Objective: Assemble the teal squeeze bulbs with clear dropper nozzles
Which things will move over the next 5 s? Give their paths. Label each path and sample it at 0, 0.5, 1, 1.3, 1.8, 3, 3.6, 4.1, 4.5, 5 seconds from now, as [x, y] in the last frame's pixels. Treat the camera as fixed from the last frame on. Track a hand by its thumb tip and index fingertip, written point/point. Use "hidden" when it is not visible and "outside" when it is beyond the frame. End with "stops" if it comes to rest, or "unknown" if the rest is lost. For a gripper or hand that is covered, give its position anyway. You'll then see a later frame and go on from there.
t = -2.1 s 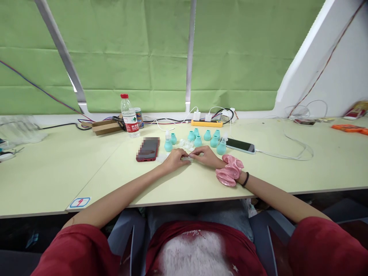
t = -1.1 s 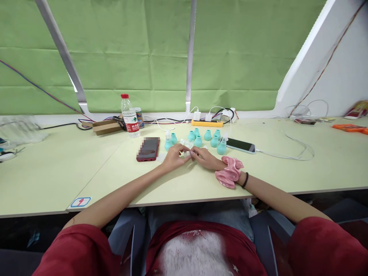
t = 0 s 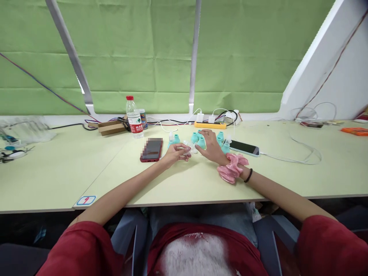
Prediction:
teal squeeze bulb: [201, 143] [202, 140] [197, 156] [201, 150] [202, 152] [201, 154] [205, 151] [202, 152] stops
clear dropper nozzle: [188, 152] [187, 151] [187, 150] [191, 147] [191, 148] [192, 153] [194, 147] [192, 150] stops
clear nozzle cap: hidden hidden hidden hidden hidden hidden [178, 157] [181, 154] [185, 150] [185, 150]
left hand: [190, 149]/[189, 150] [189, 148]/[188, 148] [188, 145]/[191, 141] [190, 146]/[192, 143] [188, 144]/[190, 149] [195, 155]/[193, 158] [186, 144]/[188, 145] [182, 158]/[186, 154] [188, 154]/[186, 149] [187, 154]/[187, 147]
right hand: [196, 146]/[198, 134] [198, 143]/[198, 134] [193, 157]/[189, 149] [197, 151]/[194, 143] [196, 153]/[193, 146] [195, 158]/[196, 154] [196, 148]/[199, 149] [195, 153]/[195, 152] stops

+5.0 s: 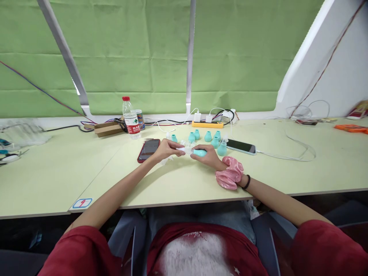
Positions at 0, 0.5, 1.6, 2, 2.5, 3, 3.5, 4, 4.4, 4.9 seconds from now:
teal squeeze bulb: [200, 153] [200, 155] [199, 155] [201, 142] [199, 137] [199, 141] stops
clear dropper nozzle: [189, 152] [190, 152] [188, 155] [193, 139] [198, 131] [199, 132] stops
clear nozzle cap: [182, 150] [183, 151] [182, 155] [190, 136] [198, 127] [199, 129] stops
left hand: [185, 154]/[184, 147] [184, 156]/[186, 149] [185, 159]/[185, 155] [184, 150]/[186, 138] [161, 160]/[174, 159] [174, 161]/[183, 159] [178, 155]/[180, 154] [180, 154]/[185, 156] [182, 154]/[182, 156] [183, 160]/[186, 154]
right hand: [192, 155]/[192, 152] [193, 156]/[192, 153] [190, 159]/[190, 155] [194, 143]/[195, 140] [198, 133]/[198, 132] [195, 135]/[197, 122] [185, 158]/[183, 157] [190, 158]/[189, 157] [188, 164]/[185, 160] [190, 163]/[186, 160]

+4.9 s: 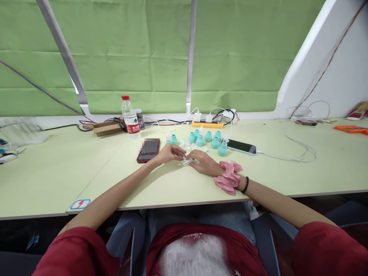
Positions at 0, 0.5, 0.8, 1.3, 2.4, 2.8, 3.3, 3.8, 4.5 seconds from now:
left hand: [183, 161]/[186, 155] [184, 157]/[185, 154] [185, 159]/[186, 156] [185, 158]/[187, 155] [187, 154]/[186, 156] stops

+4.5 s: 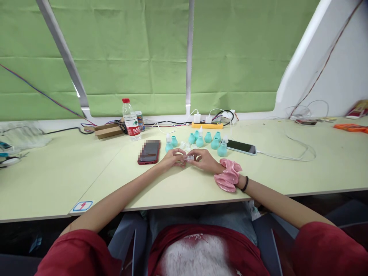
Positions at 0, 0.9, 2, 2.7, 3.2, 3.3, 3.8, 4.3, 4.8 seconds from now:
teal squeeze bulb: [215, 144] [215, 144] [215, 144] hidden hidden hidden [202, 148] [192, 152] [190, 154]
clear dropper nozzle: [190, 159] [190, 159] [189, 157] [189, 158] [189, 158] [189, 158] [187, 155] [186, 153] [184, 153]
right hand: [189, 161]/[187, 157] [190, 162]/[187, 158] [193, 154]/[192, 151] [203, 147]/[203, 146] [211, 146]/[205, 144] [211, 146]/[205, 144] [201, 148]/[196, 149] [192, 156]/[192, 145] [191, 158]/[188, 149]

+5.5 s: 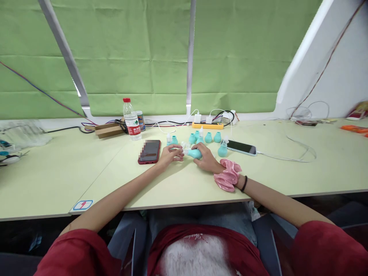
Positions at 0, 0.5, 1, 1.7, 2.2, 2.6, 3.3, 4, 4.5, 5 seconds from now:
teal squeeze bulb: [195, 154] [198, 156] [200, 156] [201, 158] [202, 158] stops
clear dropper nozzle: [186, 152] [188, 154] [190, 156] [193, 158] [195, 161] [191, 157] [192, 153] [192, 153] [192, 155] [191, 156]
clear nozzle cap: hidden hidden hidden hidden hidden hidden [179, 157] [182, 157] [186, 152] [187, 155]
left hand: [184, 150]/[182, 148] [185, 156]/[187, 152] [189, 162]/[189, 153] [191, 165]/[196, 161] [190, 168]/[200, 165] [191, 160]/[195, 155] [180, 150]/[184, 148] [181, 160]/[187, 159] [184, 153]/[184, 150] [186, 156]/[188, 152]
right hand: [196, 159]/[192, 151] [196, 160]/[193, 152] [195, 161]/[194, 156] [197, 166]/[197, 160] unknown

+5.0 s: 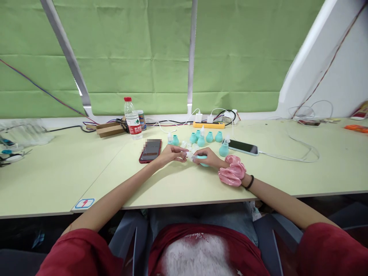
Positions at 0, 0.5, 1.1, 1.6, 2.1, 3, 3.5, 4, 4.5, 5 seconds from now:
teal squeeze bulb: [203, 160] [202, 158] [202, 160] [204, 164] [205, 160] [209, 140] [210, 141] stops
clear dropper nozzle: [192, 156] [191, 156] [191, 157] [193, 157] [193, 153] [206, 133] [208, 134] [210, 135] stops
clear nozzle cap: [188, 154] [187, 155] [187, 156] [188, 156] [189, 150] [205, 130] [207, 131] [210, 132] stops
left hand: [187, 155]/[189, 151] [186, 153]/[189, 153] [187, 157]/[189, 153] [190, 162]/[192, 156] [190, 154]/[191, 146] [183, 158]/[189, 151] [197, 147]/[193, 143] [196, 146]/[193, 143] [191, 149]/[192, 143] [194, 148]/[193, 146]
right hand: [193, 161]/[194, 162] [193, 160]/[193, 159] [193, 161]/[193, 162] [194, 162]/[193, 165] [195, 155]/[195, 160] [204, 136]/[205, 128] [208, 136]/[209, 124] [207, 134]/[208, 124] [194, 148]/[191, 145] [196, 148]/[194, 148]

